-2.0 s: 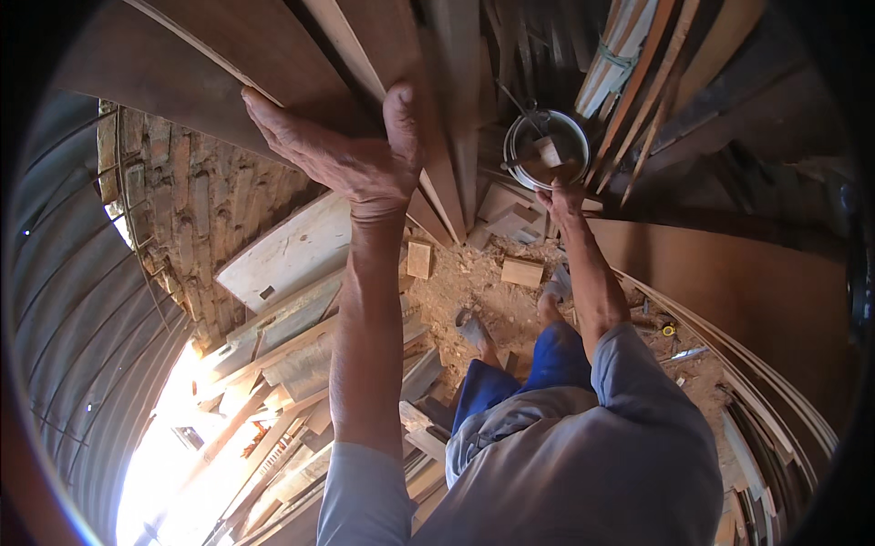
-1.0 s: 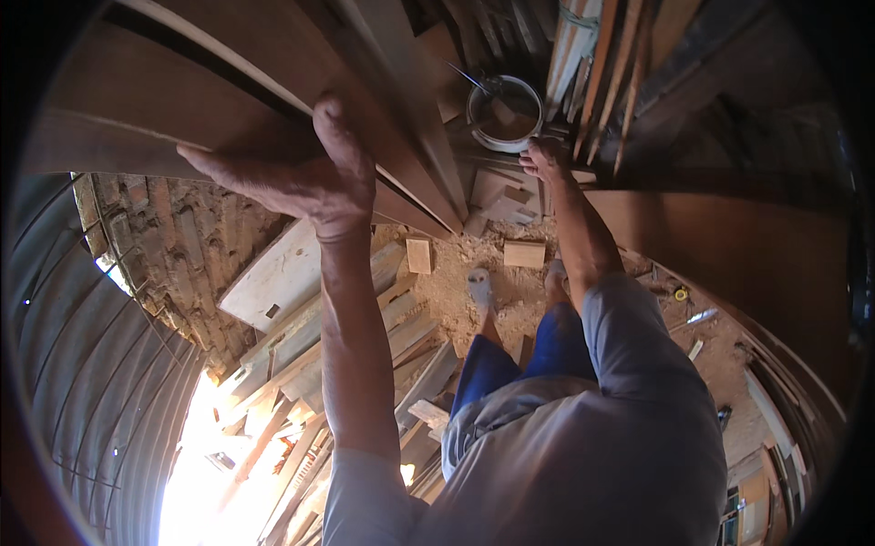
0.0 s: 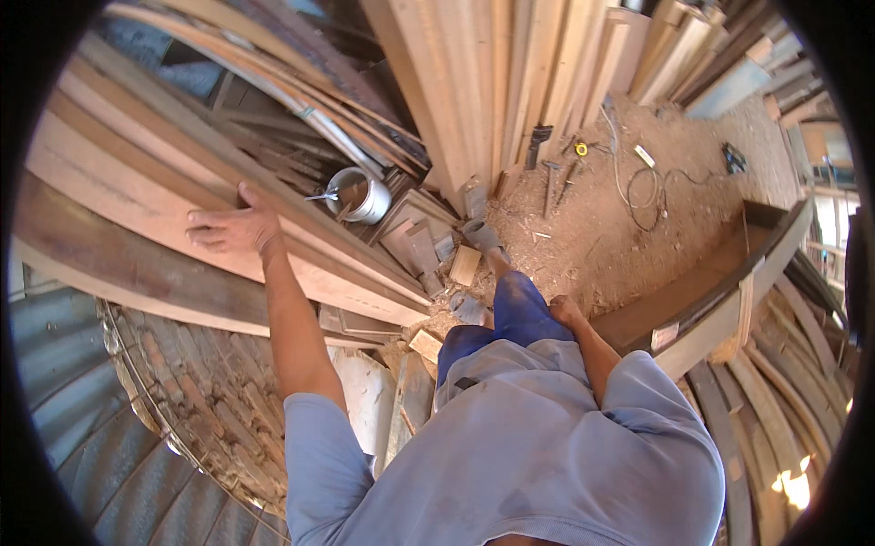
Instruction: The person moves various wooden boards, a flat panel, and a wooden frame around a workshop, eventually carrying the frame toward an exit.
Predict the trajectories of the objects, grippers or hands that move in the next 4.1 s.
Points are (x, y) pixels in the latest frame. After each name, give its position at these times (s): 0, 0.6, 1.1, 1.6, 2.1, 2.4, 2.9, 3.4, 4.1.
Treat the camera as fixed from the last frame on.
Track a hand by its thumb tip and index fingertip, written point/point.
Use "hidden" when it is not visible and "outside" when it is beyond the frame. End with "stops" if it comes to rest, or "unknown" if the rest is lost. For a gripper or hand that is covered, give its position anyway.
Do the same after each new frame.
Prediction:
left hand: (245, 179)/(192, 216) (243, 184)/(188, 211) (256, 206)/(212, 202) (442, 356)/(436, 350) (504, 236)/(502, 240) (599, 220)/(590, 217) (597, 239)/(589, 233) (629, 202)/(621, 198) (652, 169)/(642, 166)
right hand: (551, 312)/(554, 313) (569, 341)/(569, 344) (562, 366)/(563, 368) (576, 328)/(574, 327) (655, 310)/(655, 308) (683, 350)/(687, 350) (659, 359)/(658, 361) (663, 339)/(664, 361) (672, 335)/(667, 357)

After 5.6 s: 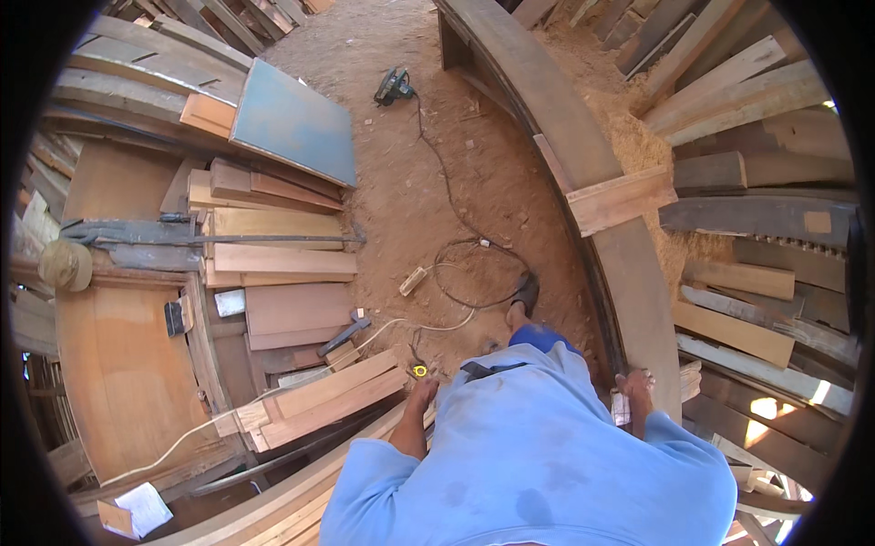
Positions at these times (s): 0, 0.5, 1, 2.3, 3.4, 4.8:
left hand: (439, 380)/(438, 386) (475, 252)/(472, 253) (430, 291)/(431, 295) (414, 167)/(414, 172) (449, 57)/(437, 54) (486, 27)/(468, 21)
right hand: (620, 378)/(636, 376) (663, 291)/(667, 297) (568, 159)/(578, 149) (544, 144)/(571, 130) (557, 121)/(570, 132) (565, 135)/(561, 144)

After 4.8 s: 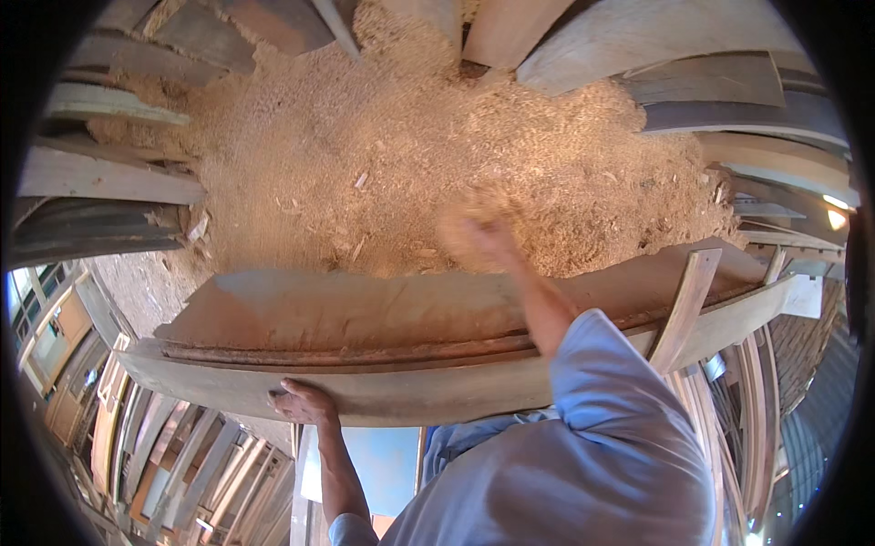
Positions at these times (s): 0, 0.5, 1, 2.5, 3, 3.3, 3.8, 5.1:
left hand: (284, 384)/(273, 397) (276, 381)/(265, 394) (275, 378)/(268, 394) (368, 387)/(328, 379) (348, 372)/(309, 366) (399, 362)/(353, 359) (597, 343)/(584, 324) (712, 303)/(698, 286)
right hand: (463, 229)/(470, 229) (578, 189)/(582, 183) (518, 212)/(520, 215) (567, 362)/(598, 347) (546, 386)/(559, 367) (558, 406)/(560, 391) (620, 411)/(616, 405) (744, 330)/(746, 327)

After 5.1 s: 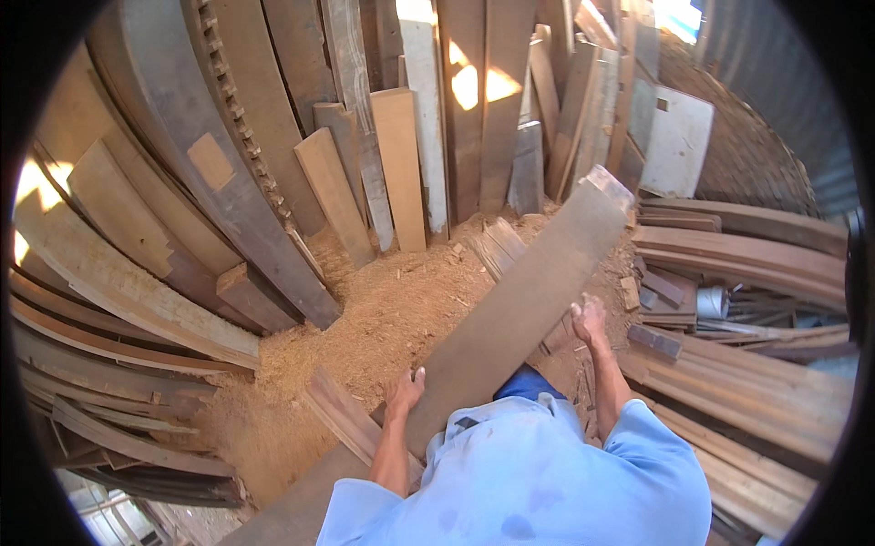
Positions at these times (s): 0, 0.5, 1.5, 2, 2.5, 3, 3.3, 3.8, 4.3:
left hand: (423, 371)/(410, 370) (417, 322)/(407, 325) (390, 316)/(371, 306) (485, 307)/(491, 301) (381, 334)/(368, 327) (507, 272)/(509, 258) (489, 287)/(492, 280) (391, 300)/(380, 294) (481, 337)/(463, 316)
right hand: (576, 306)/(587, 295) (552, 259)/(570, 239) (550, 248)/(570, 234) stops

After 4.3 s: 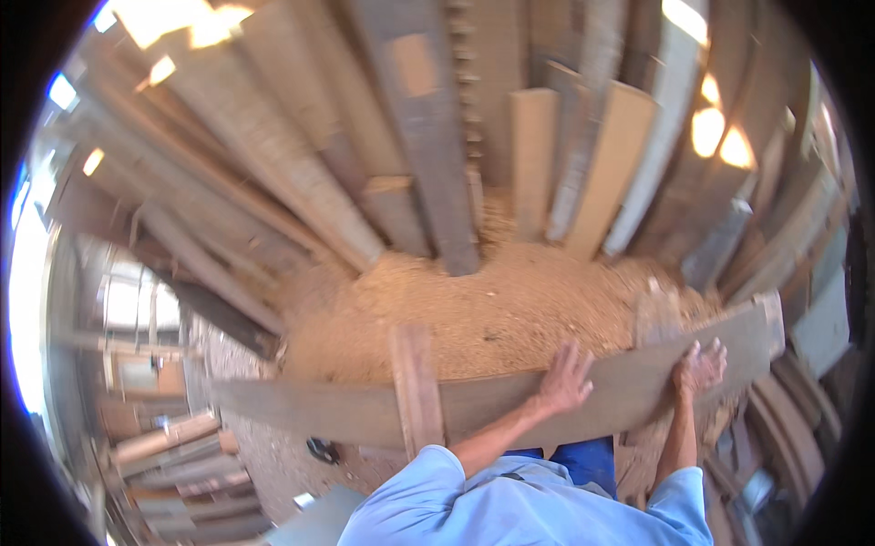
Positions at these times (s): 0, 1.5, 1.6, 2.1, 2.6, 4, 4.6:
left hand: (586, 383)/(586, 352) (531, 517)/(535, 513) (530, 520)/(534, 514) (484, 536)/(491, 531) (494, 535)/(500, 530) (506, 520)/(514, 515) (507, 512)/(515, 505)
right hand: (700, 346)/(720, 341) (490, 427)/(484, 391) (495, 432)/(482, 396) (505, 411)/(505, 387) (494, 418)/(498, 394) (369, 427)/(349, 403) (367, 423)/(348, 400)

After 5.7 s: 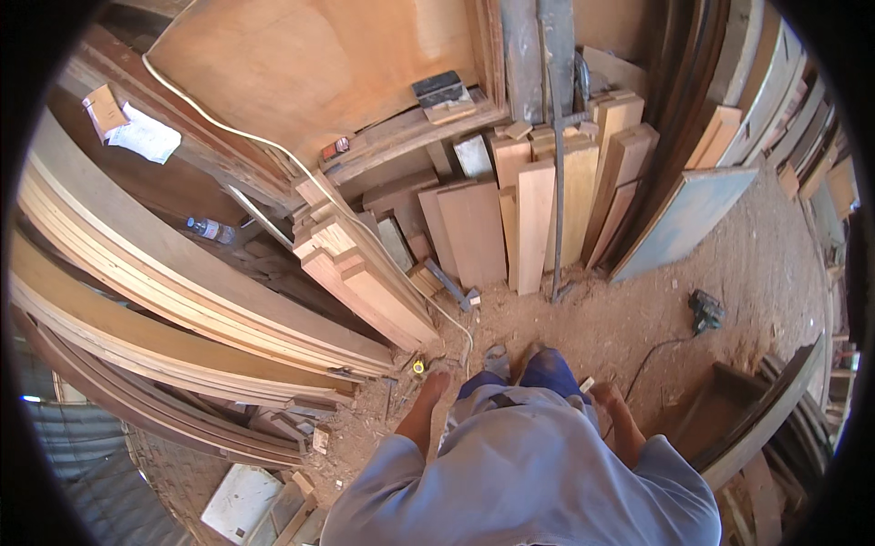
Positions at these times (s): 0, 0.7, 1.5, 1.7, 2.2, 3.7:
left hand: (452, 370)/(452, 375) (503, 349)/(500, 352) (510, 344)/(512, 346) (495, 360)/(497, 365) (493, 375)/(498, 380) (466, 337)/(464, 341)
right hand: (594, 396)/(594, 393) (624, 323)/(625, 325) (618, 280)/(618, 275) (582, 213)/(585, 196) (552, 215)/(556, 197) (606, 363)/(603, 368)

